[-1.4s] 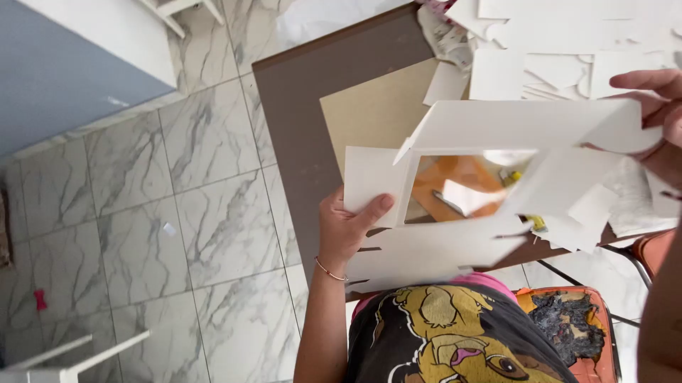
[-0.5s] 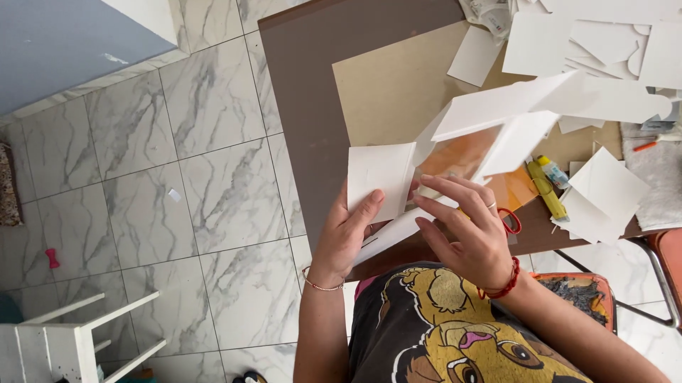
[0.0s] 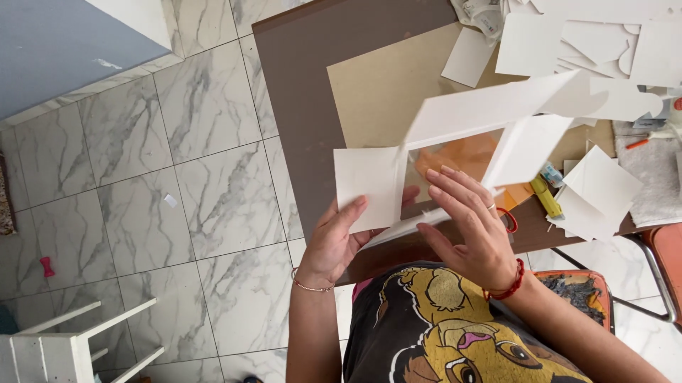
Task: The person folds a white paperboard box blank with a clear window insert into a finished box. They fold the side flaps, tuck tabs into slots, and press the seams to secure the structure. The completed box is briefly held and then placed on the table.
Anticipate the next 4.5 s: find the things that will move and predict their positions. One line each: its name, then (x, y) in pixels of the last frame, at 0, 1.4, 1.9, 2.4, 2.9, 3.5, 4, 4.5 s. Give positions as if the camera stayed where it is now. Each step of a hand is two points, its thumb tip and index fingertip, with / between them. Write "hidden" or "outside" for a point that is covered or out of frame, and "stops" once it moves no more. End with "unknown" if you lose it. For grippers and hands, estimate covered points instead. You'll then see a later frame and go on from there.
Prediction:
white paperboard box with clear window: (453, 170) (430, 191) (425, 191) (378, 183) (372, 191) (362, 187) (371, 188) (370, 191)
left hand: (372, 191)/(385, 175) (336, 190)/(353, 171) (331, 195)/(344, 176) (324, 174)/(317, 174) (337, 257)/(320, 249) (381, 260)/(341, 228) (395, 279)/(363, 230) (342, 264)/(321, 249)
right hand: (417, 223)/(428, 188) (565, 206)/(476, 176) (552, 199)/(477, 159) (432, 153)/(433, 143) (437, 240)/(443, 225) (394, 241)/(402, 211) (384, 263)/(388, 219) (438, 248)/(433, 244)

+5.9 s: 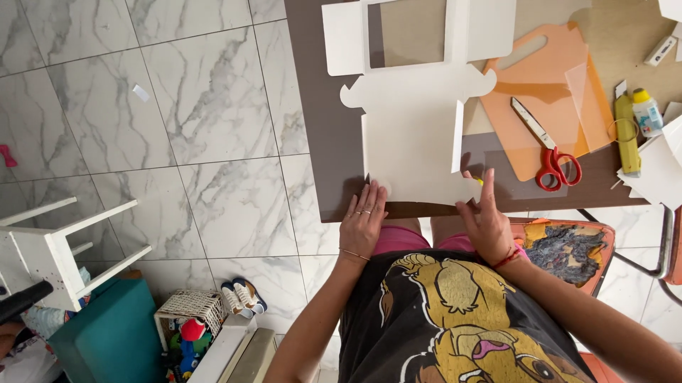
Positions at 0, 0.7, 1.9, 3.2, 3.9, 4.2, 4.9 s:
white paperboard box with clear window: (412, 87) (407, 89) (413, 74) (423, 64) (427, 56) (426, 55) (399, 43)
left hand: (387, 210)/(385, 188) (386, 208)/(384, 186) (404, 182)/(387, 175) (463, 140)/(464, 123) (373, 119)/(371, 128) (386, 117)/(383, 123) (400, 124)/(403, 130)
right hand: (457, 204)/(487, 169) (442, 196)/(438, 184) (453, 179)/(458, 159) (476, 140)/(479, 136) (385, 156)/(393, 163) (378, 171)/(389, 163) (396, 141)/(409, 146)

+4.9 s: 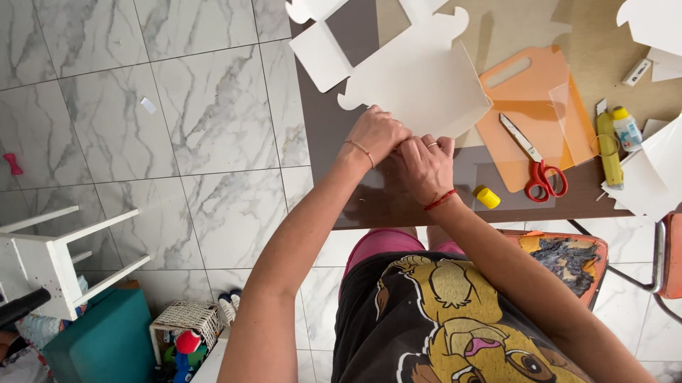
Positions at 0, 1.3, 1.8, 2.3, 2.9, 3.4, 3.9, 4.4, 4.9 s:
white paperboard box with clear window: (396, 62) (394, 78) (407, 94) (403, 90) (403, 96) (405, 93) stops
left hand: (398, 136)/(400, 142) (368, 161)/(365, 150) (372, 171)/(362, 156) (361, 171)/(341, 148) (368, 168)/(349, 146) (365, 167)/(349, 154) (365, 166)/(354, 160) (377, 167)/(370, 165) (372, 171)/(369, 170)
right hand: (394, 151)/(405, 156) (384, 163)/(376, 156) (381, 176)/(381, 171) (379, 168)/(383, 166) (380, 166)/(386, 165) (381, 167)/(385, 162) (376, 192)/(380, 170) (390, 185)/(403, 192) (384, 191)/(396, 190)

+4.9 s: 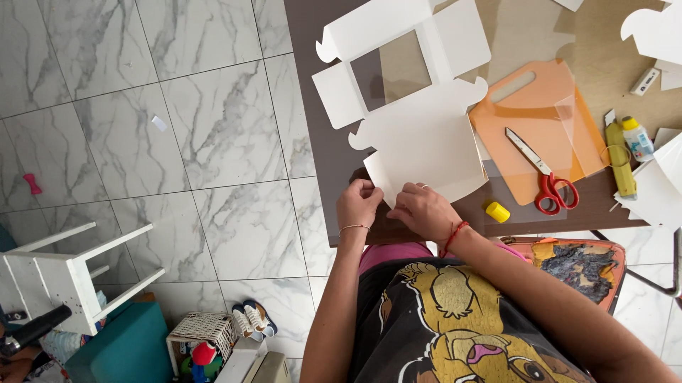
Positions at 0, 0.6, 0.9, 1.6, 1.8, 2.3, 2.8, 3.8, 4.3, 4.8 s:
white paperboard box with clear window: (410, 113) (412, 116) (412, 117) (414, 138) (413, 138) (406, 142) (411, 141) (421, 167) (434, 174) (434, 174)
left hand: (379, 192)/(376, 190) (379, 193)/(377, 192) (380, 191)/(378, 190) (360, 183)/(343, 176) (366, 167)/(344, 159) (403, 171)/(371, 146) (393, 166)/(377, 145) (469, 210)/(464, 196) (475, 209)/(473, 197) (474, 201)/(472, 212)
right hand: (392, 212)/(404, 210) (394, 192)/(395, 186) (397, 190)/(402, 186) (505, 139)/(501, 122) (478, 141)/(495, 121) (411, 161)/(436, 140) (475, 123)/(471, 120) (458, 157)/(465, 158) (481, 197)/(484, 167) (480, 202)/(489, 169)

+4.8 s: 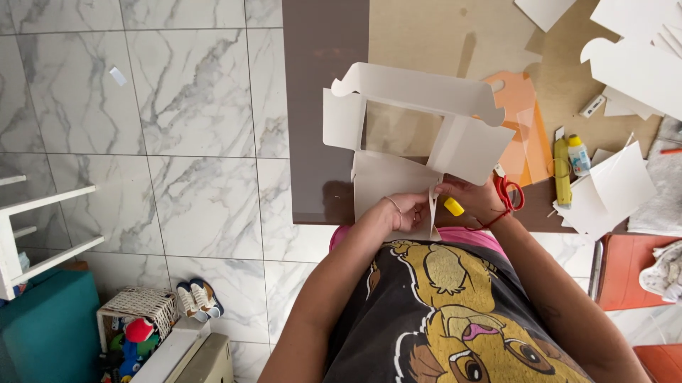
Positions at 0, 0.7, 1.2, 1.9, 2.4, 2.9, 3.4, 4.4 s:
white paperboard box with clear window: (401, 160) (402, 161) (406, 159) (410, 164) (409, 167) (403, 167) (418, 159) (429, 159)
left hand: (433, 192)/(430, 202) (438, 191)/(436, 195) (438, 196)/(436, 194) (436, 196)/(435, 207) (430, 198)/(415, 199) (431, 199)/(411, 194) (349, 190)/(346, 176) (360, 178)/(357, 187)
right hand: (439, 191)/(450, 161) (438, 183)/(447, 167) (446, 192)/(457, 176) (437, 211)/(452, 213) (445, 203)/(454, 203) (441, 205)/(450, 207) (392, 193)/(384, 183) (384, 153)/(384, 160)

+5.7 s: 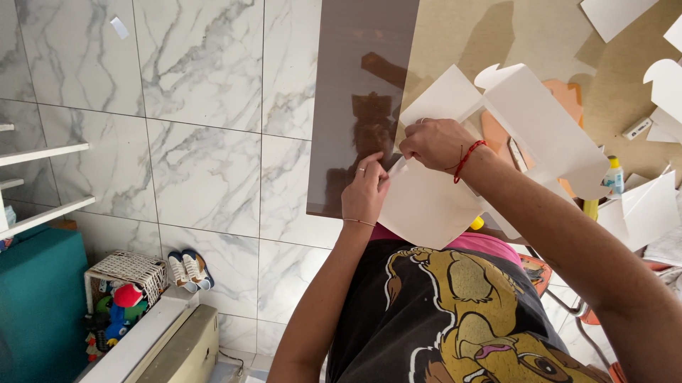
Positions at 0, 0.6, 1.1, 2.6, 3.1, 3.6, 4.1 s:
white paperboard box with clear window: (474, 160) (468, 168) (473, 170) (486, 168) (482, 168) (504, 171) (499, 182)
left hand: (384, 176)/(380, 179) (391, 175)/(376, 167) (390, 173)/(376, 168) (416, 178)/(407, 128) (440, 171)/(385, 114) (442, 131)/(457, 135) (476, 156)/(480, 158)
right hand: (416, 154)/(413, 156) (402, 157)/(396, 159) (403, 158)/(395, 160) (418, 183)/(425, 180) (419, 196)/(424, 184) (520, 88)/(521, 57) (518, 132)/(507, 137)

